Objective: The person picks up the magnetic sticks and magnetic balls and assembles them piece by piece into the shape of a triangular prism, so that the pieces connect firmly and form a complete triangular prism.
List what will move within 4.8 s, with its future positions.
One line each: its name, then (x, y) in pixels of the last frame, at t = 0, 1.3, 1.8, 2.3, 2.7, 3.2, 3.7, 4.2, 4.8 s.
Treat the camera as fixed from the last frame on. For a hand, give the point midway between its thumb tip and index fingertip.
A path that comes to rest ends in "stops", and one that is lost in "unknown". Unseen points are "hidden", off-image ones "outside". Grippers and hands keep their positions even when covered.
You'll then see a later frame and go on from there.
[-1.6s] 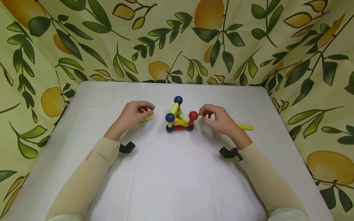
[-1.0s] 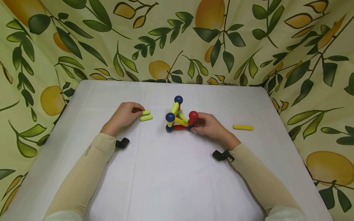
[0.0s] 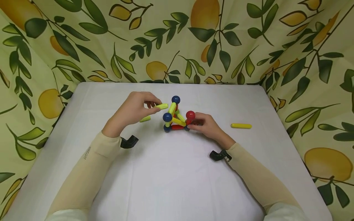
short lime-green magnetic stick: (161, 106) (179, 116) (179, 116) (178, 113) (174, 112) (172, 110) (172, 109) (172, 109) (174, 106)
left hand: (161, 108) (180, 114) (167, 126) (169, 120) (171, 115) (173, 111) (172, 108) (167, 128) (171, 125)
right hand: (189, 125) (189, 125) (191, 125) (189, 127) (184, 132) (177, 138) (179, 139) (240, 117) (237, 125)

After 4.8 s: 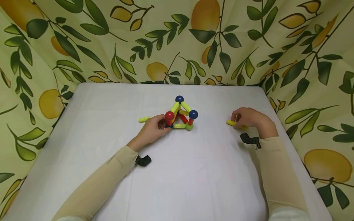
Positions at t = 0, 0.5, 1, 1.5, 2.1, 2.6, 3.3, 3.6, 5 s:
long yellow magnetic stick: (236, 125) (232, 121) (221, 103) (193, 101) (181, 110) (181, 118) (179, 120) stops
left hand: (171, 126) (171, 126) (171, 126) (171, 126) (171, 126) (171, 126) (171, 126) (171, 126) (146, 120)
right hand: (237, 126) (233, 120) (222, 102) (195, 100) (182, 109) (182, 119) (180, 120) (181, 117) (191, 125)

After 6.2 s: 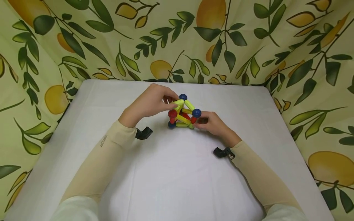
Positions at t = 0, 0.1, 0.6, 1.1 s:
short lime-green magnetic stick: (178, 103) (182, 104) (186, 110) (187, 113)
left hand: (179, 105) (183, 106) (188, 112) (189, 114)

